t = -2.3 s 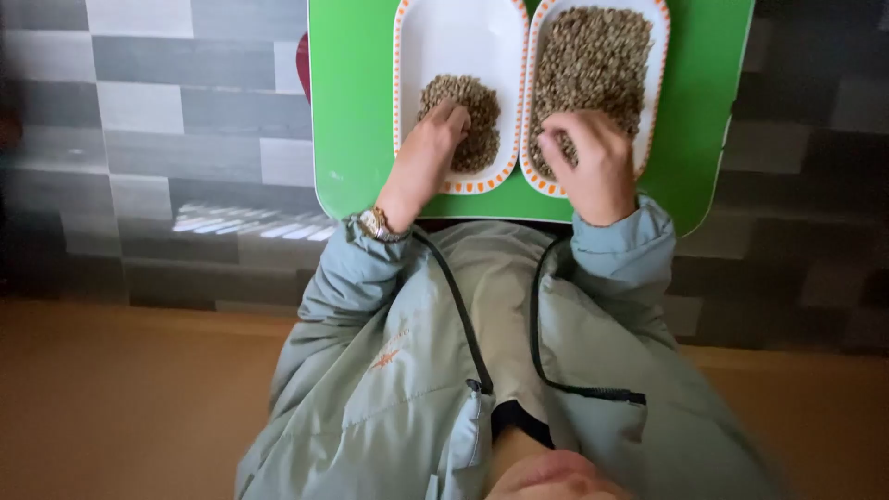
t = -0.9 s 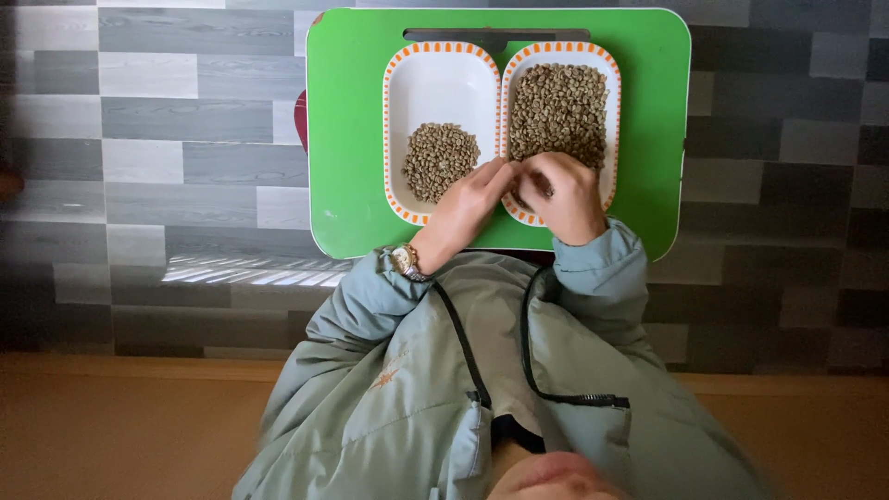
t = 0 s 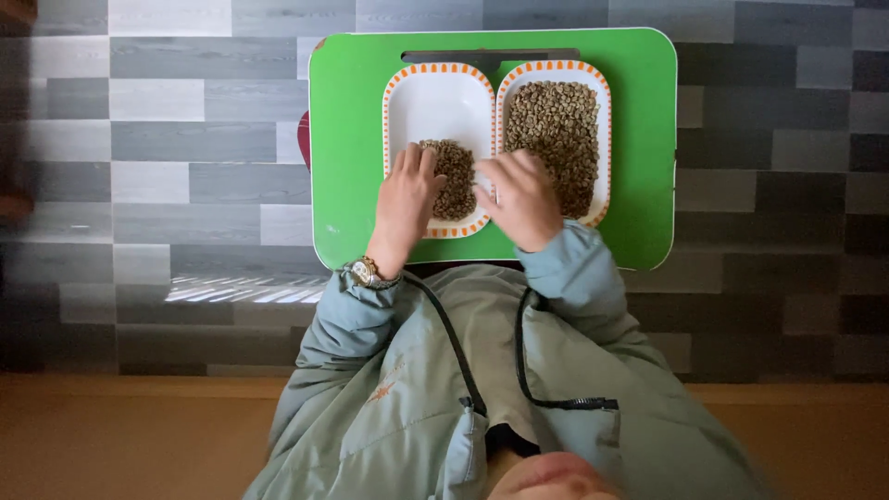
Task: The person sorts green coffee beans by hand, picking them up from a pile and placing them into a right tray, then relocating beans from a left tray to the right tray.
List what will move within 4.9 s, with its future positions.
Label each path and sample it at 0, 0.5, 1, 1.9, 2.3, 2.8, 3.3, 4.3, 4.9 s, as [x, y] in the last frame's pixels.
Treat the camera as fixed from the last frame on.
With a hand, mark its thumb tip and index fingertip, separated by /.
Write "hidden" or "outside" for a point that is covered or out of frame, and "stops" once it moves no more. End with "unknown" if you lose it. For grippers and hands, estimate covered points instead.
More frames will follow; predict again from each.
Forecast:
green coffee bean: hidden hidden [448, 176] [447, 176] [489, 177] [492, 179] hidden hidden hidden
left hand: [445, 182]/[430, 159] [440, 188]/[437, 175] [441, 191]/[444, 177] [445, 185]/[443, 175] [442, 188]/[445, 173] [466, 196]/[476, 168] [513, 197]/[523, 174] [437, 162]/[442, 140] [406, 171]/[420, 150]
right hand: [479, 184]/[478, 167] [463, 177]/[457, 168] [458, 185]/[449, 172] [452, 183]/[450, 173] [490, 180]/[489, 170] [492, 179]/[498, 175] [516, 183]/[510, 171] [518, 189]/[519, 171] [536, 184]/[539, 176]

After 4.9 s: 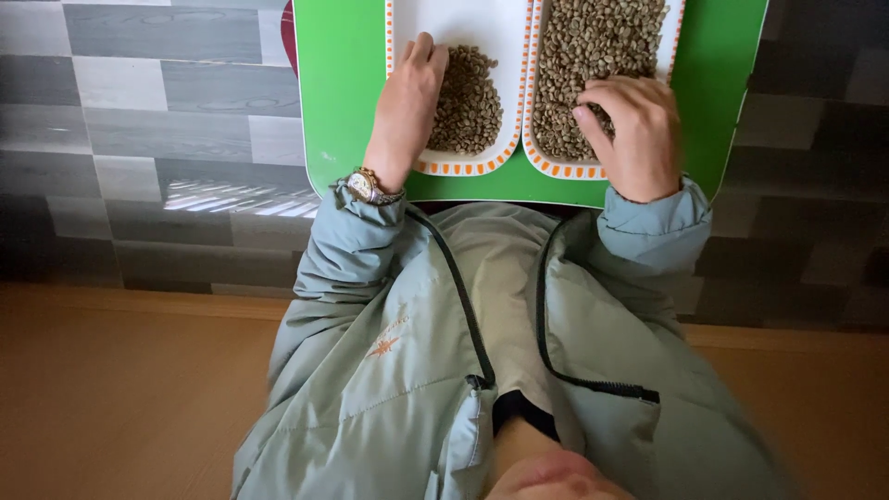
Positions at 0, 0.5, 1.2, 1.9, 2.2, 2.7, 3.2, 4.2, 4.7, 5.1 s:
green coffee bean: hidden [445, 55] [525, 104] [526, 112] [583, 82] hidden hidden hidden hidden hidden
left hand: [417, 85]/[436, 57] [422, 85]/[440, 62] [524, 123]/[531, 102] [528, 119]/[523, 113] [520, 117]/[520, 115] [522, 124]/[550, 95] [532, 124]/[556, 92] [446, 127]/[446, 109] [459, 130]/[462, 106] [465, 120]/[468, 104]
right hand: [579, 110]/[584, 101] [569, 106]/[575, 90] [529, 112]/[532, 107] [526, 113]/[528, 117] [588, 78]/[593, 79] [520, 115]/[520, 121] [519, 113]/[524, 124] [484, 129]/[482, 100] [486, 113]/[481, 99] [480, 112]/[478, 98]

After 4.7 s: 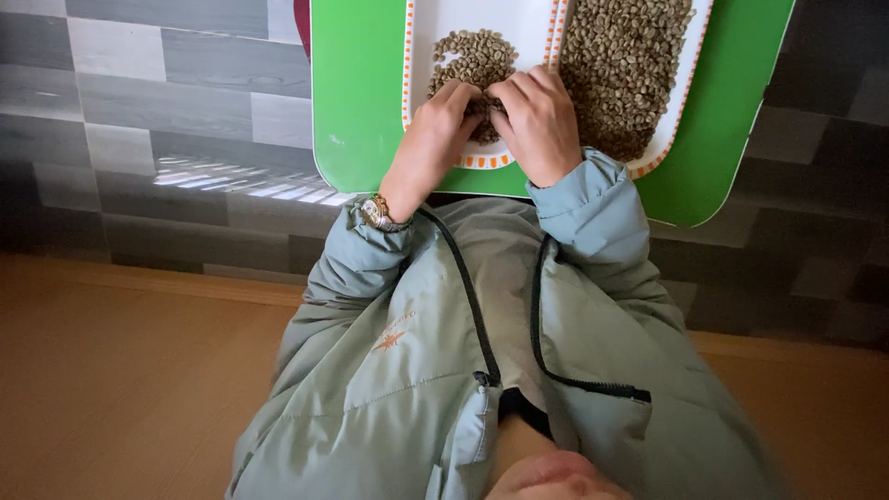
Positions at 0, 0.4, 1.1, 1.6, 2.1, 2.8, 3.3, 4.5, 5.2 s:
green coffee bean: [483, 100] [489, 99] [490, 100] [550, 81] [630, 68] hidden hidden hidden hidden
green coffee bean: hidden hidden hidden [482, 98] [485, 99] [510, 123] [528, 119] hidden hidden
left hand: [472, 123]/[476, 98] [480, 113]/[483, 97] [478, 115]/[482, 100] [471, 109]/[482, 92] [474, 103]/[476, 84] [496, 135]/[518, 81] [520, 136]/[532, 87] [480, 111]/[481, 103] [488, 121]/[484, 112]
right hand: [499, 107]/[495, 92] [493, 106]/[494, 91] [497, 107]/[496, 92] [549, 89]/[551, 77] [629, 72]/[633, 62] [503, 123]/[524, 132] [526, 122]/[534, 122] [504, 112]/[511, 110] [616, 78]/[624, 78]

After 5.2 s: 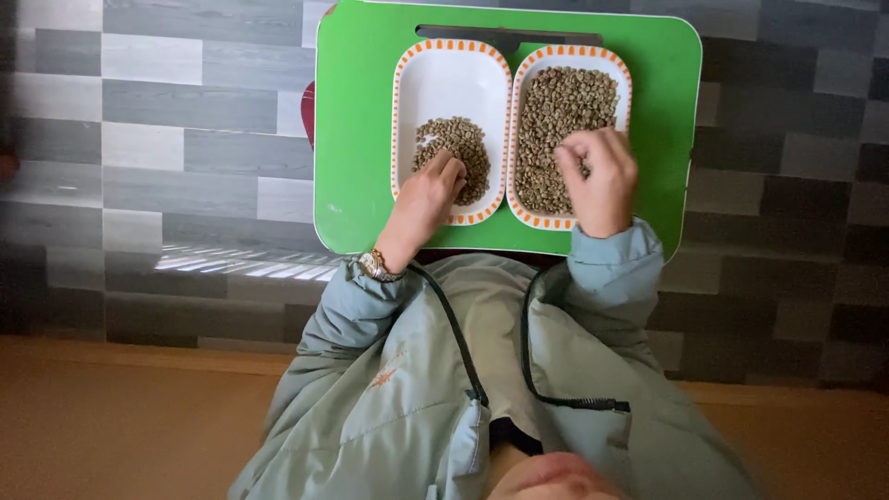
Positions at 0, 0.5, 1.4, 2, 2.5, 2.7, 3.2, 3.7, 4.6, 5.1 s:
green coffee bean: [461, 172] [485, 177] hidden hidden hidden hidden hidden hidden hidden hidden
green coffee bean: hidden hidden hidden hidden [469, 163] [473, 162] [507, 159] hidden hidden hidden
left hand: [463, 184]/[459, 178] [487, 187]/[483, 177] [463, 177]/[456, 171] [461, 175]/[457, 170] [466, 171]/[466, 164] [469, 171]/[470, 164] [470, 173]/[472, 161] [481, 184]/[484, 170] [447, 169]/[450, 146] [449, 172]/[451, 153]
right hand: [562, 147]/[568, 147] [485, 178]/[492, 183] [475, 169]/[471, 152] [475, 172]/[475, 161] [475, 168]/[470, 160] [476, 169]/[471, 156] [506, 162]/[508, 152] [494, 177]/[500, 178] [559, 137]/[570, 126] [482, 158]/[473, 146]

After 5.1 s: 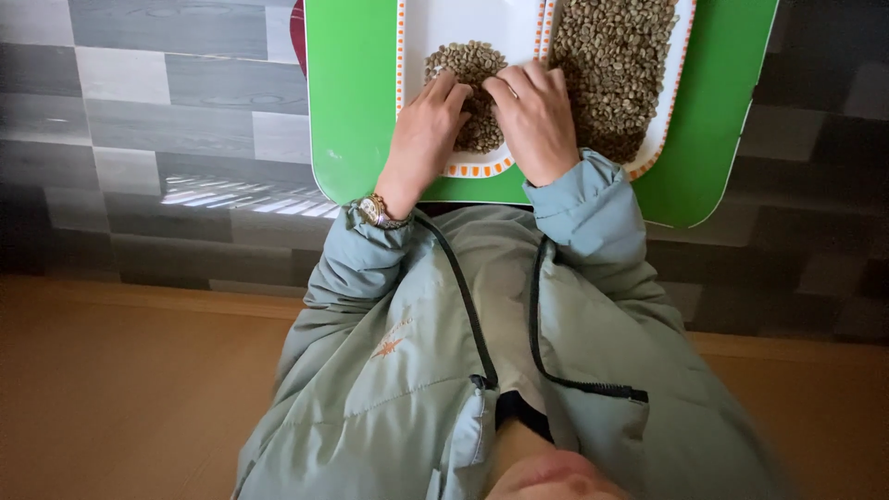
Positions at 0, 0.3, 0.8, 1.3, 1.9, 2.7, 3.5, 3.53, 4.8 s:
green coffee bean: hidden hidden [481, 102] [479, 103] [593, 85] hidden hidden hidden hidden
green coffee bean: hidden hidden hidden hidden hidden hidden [484, 101] [484, 101] [596, 84]
left hand: [461, 115]/[465, 92] [461, 116]/[463, 99] [463, 113]/[465, 103] [463, 117]/[467, 106] [510, 128]/[512, 128] [440, 79]/[445, 43] [455, 113]/[475, 76] [455, 114]/[475, 77] [537, 128]/[561, 112]
right hand: [501, 98]/[491, 82] [495, 95]/[486, 82] [495, 102]/[488, 94] [494, 108]/[488, 103] [595, 85]/[592, 79] [517, 112]/[522, 92] [494, 106]/[488, 94] [494, 106]/[489, 95] [597, 83]/[606, 78]

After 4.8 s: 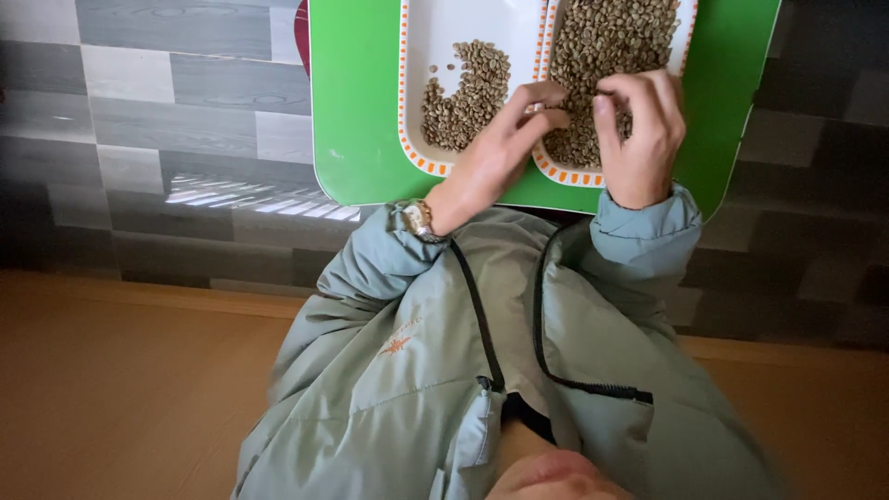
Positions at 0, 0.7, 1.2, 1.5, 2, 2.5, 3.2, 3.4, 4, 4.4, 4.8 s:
green coffee bean: hidden hidden hidden [472, 103] [475, 104] [605, 85] hidden hidden hidden hidden hidden
left hand: [542, 134]/[565, 119] [479, 105]/[481, 100] [459, 118]/[463, 102] [464, 114]/[465, 106] [468, 116]/[465, 110] [529, 134]/[535, 116] [470, 87]/[466, 78] [442, 90]/[444, 76] [452, 98]/[461, 84] stops
right hand: [600, 91]/[610, 86] [567, 96]/[572, 102] [490, 114]/[480, 98] [489, 115]/[479, 98] [486, 115]/[478, 96] [608, 79]/[621, 80] [582, 121]/[592, 122] [584, 121]/[592, 114] [579, 113]/[585, 104] [576, 112]/[580, 105] [571, 116]/[578, 105]

